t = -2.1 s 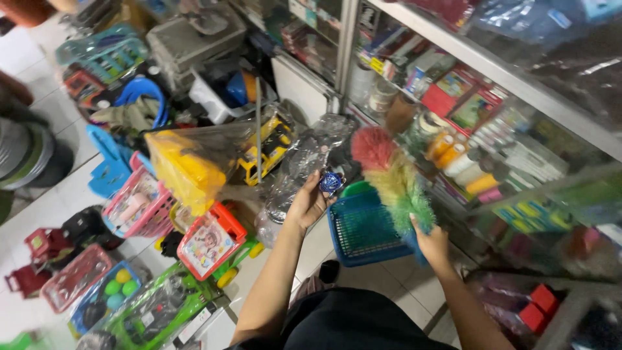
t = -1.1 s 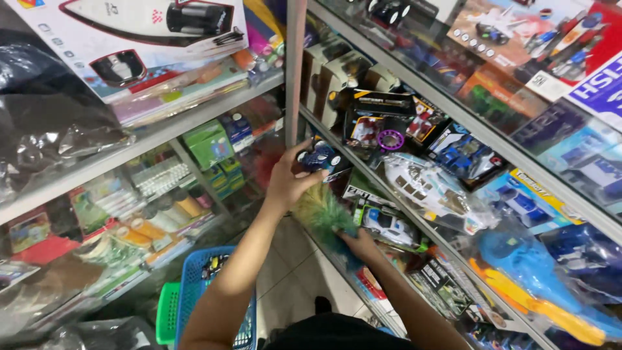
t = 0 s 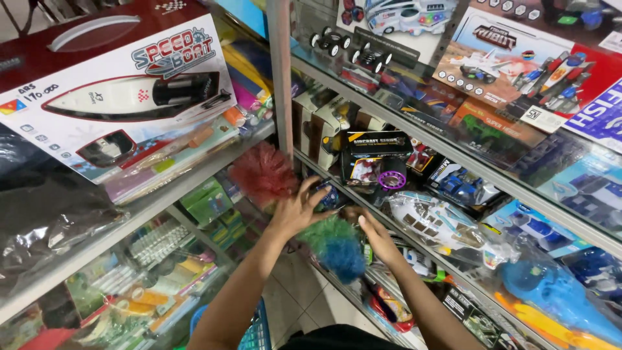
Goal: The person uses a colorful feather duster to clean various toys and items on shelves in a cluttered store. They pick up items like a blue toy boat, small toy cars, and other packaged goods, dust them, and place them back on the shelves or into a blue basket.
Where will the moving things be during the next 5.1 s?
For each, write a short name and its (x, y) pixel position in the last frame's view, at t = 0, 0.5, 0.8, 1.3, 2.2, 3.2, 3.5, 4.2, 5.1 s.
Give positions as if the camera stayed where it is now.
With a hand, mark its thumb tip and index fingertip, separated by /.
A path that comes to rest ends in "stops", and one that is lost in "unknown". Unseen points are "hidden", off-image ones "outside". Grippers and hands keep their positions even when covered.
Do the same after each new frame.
rainbow feather duster: (303, 216) (277, 209) (270, 207) (277, 208) (272, 211) (258, 226) (263, 228) (253, 232) (264, 230)
small blue toy car: (326, 196) (326, 197) (356, 181) (416, 68) (425, 69) hidden hidden hidden (404, 67)
small black toy car: (370, 56) (370, 56) (370, 56) (370, 56) (370, 56) (374, 41) (374, 39) (371, 45) (346, 44)
left hand: (333, 211)/(331, 186) (326, 221)/(323, 202) (310, 204)/(309, 193) (312, 205)/(308, 203) (307, 208)/(298, 209) (293, 227)/(287, 215) (282, 232)/(291, 218) (291, 236)/(279, 217) (293, 232)/(294, 217)
right hand: (356, 217)/(347, 205) (329, 195)/(336, 180) (350, 179)/(363, 160) (410, 69)/(431, 55) (406, 79)/(428, 58) (373, 62)/(389, 30) (355, 57)/(380, 32) (372, 67)/(386, 22) (410, 85)/(421, 39)

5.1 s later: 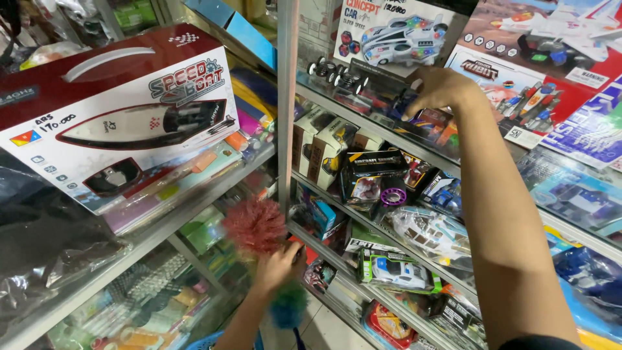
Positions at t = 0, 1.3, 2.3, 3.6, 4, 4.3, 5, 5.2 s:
rainbow feather duster: (270, 258) (263, 269) (268, 268) outside outside outside outside outside
small black toy car: (351, 83) (372, 87) (370, 93) hidden hidden hidden hidden hidden
left hand: (299, 260)/(300, 245) (296, 267)/(291, 257) (300, 267)/(295, 256) outside outside outside outside outside
right hand: (411, 119)/(418, 80) (368, 104)/(384, 78) (396, 111)/(407, 79) outside outside outside outside outside

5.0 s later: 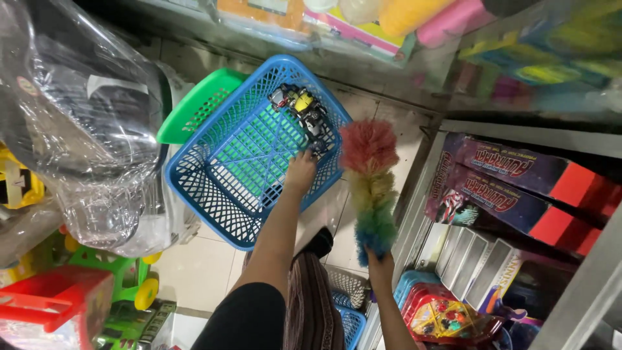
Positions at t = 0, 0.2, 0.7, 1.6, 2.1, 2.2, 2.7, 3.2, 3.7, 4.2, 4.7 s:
rainbow feather duster: (371, 191) (371, 191) (438, 226) hidden hidden hidden hidden hidden hidden hidden hidden
small blue toy car: (317, 144) (304, 156) (323, 244) hidden hidden hidden hidden hidden hidden hidden hidden
left hand: (311, 163)/(311, 160) (307, 177)/(309, 166) (324, 246)/(325, 191) unknown
right hand: (368, 248)/(373, 244) (371, 255)/(376, 248) (476, 348)/(473, 329) unknown

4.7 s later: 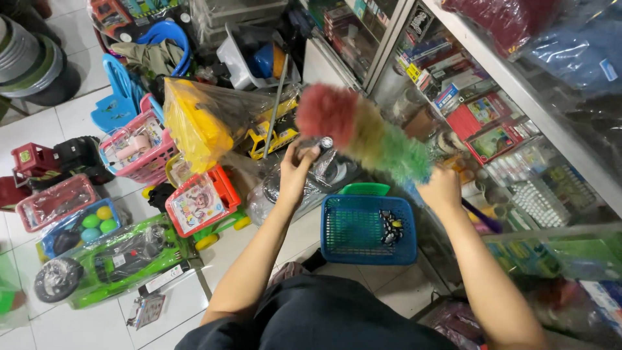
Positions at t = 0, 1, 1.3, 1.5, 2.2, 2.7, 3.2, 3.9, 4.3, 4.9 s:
rainbow feather duster: (367, 136) (386, 138) (355, 181) (358, 176) (365, 175) (387, 153) (365, 194) (382, 171) (375, 179) (444, 205)
small blue toy car: (319, 147) (316, 148) hidden hidden hidden (316, 151) (313, 148) (319, 171) (316, 179) (441, 256)
left hand: (318, 154)/(307, 139) (300, 136)/(310, 133) (292, 126)/(312, 124) (296, 133)/(315, 133) (303, 133)/(337, 133) (301, 133)/(334, 132) (301, 135)/(324, 149) (311, 142)/(325, 142) (313, 136)/(329, 151) (483, 259)/(489, 228)
right hand: (417, 179)/(421, 174) (411, 180)/(421, 181) (404, 199)/(411, 197) (405, 204)/(409, 196) (416, 199)/(426, 198) (421, 199)/(429, 198) (418, 208)/(427, 202) (420, 203)/(426, 200) (416, 212)/(426, 205) (453, 272)/(462, 276)

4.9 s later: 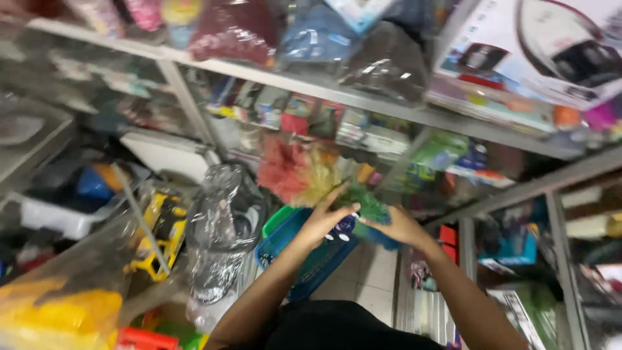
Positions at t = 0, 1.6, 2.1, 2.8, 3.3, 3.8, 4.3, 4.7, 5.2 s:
rainbow feather duster: (321, 183) (465, 192) (433, 184) (430, 185) (427, 184) (426, 184) (423, 190) (413, 186) (402, 189)
small blue toy car: (342, 227) outside outside outside outside outside outside outside outside
left hand: (363, 205)/(352, 178) (429, 206)/(433, 190) (402, 206)/(413, 195) (401, 206)/(412, 189) (400, 205)/(405, 197) (400, 206)/(403, 199) (394, 210)/(406, 194) (385, 209)/(397, 192) (382, 213)/(392, 203)
right hand: (364, 223)/(374, 217) outside outside outside outside outside outside outside outside

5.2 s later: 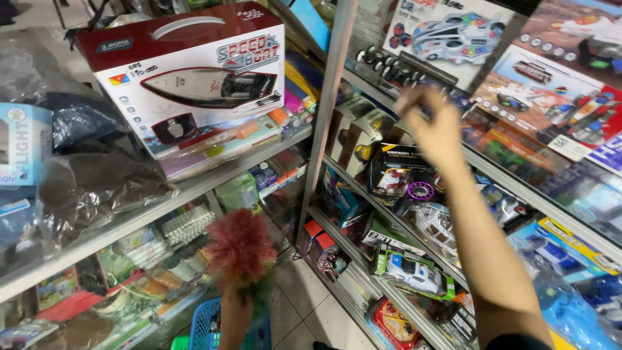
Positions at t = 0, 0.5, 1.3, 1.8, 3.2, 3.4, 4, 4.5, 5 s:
rainbow feather duster: (245, 259) (218, 340) (257, 318) (260, 312) outside outside (159, 341) (169, 346) outside
small white and black toy car: hidden hidden outside (230, 345) outside outside outside outside hidden
left hand: (249, 292)/(248, 277) outside/(237, 342) outside (239, 341)/outside outside outside outside outside outside
right hand: (400, 114)/(403, 101) outside/(268, 340) (275, 339)/(288, 333) (281, 335)/(289, 336) (202, 333)/(223, 319) (212, 349)/(221, 331) (232, 315)/(244, 304) (236, 323)/(255, 309) (241, 327)/(246, 315)

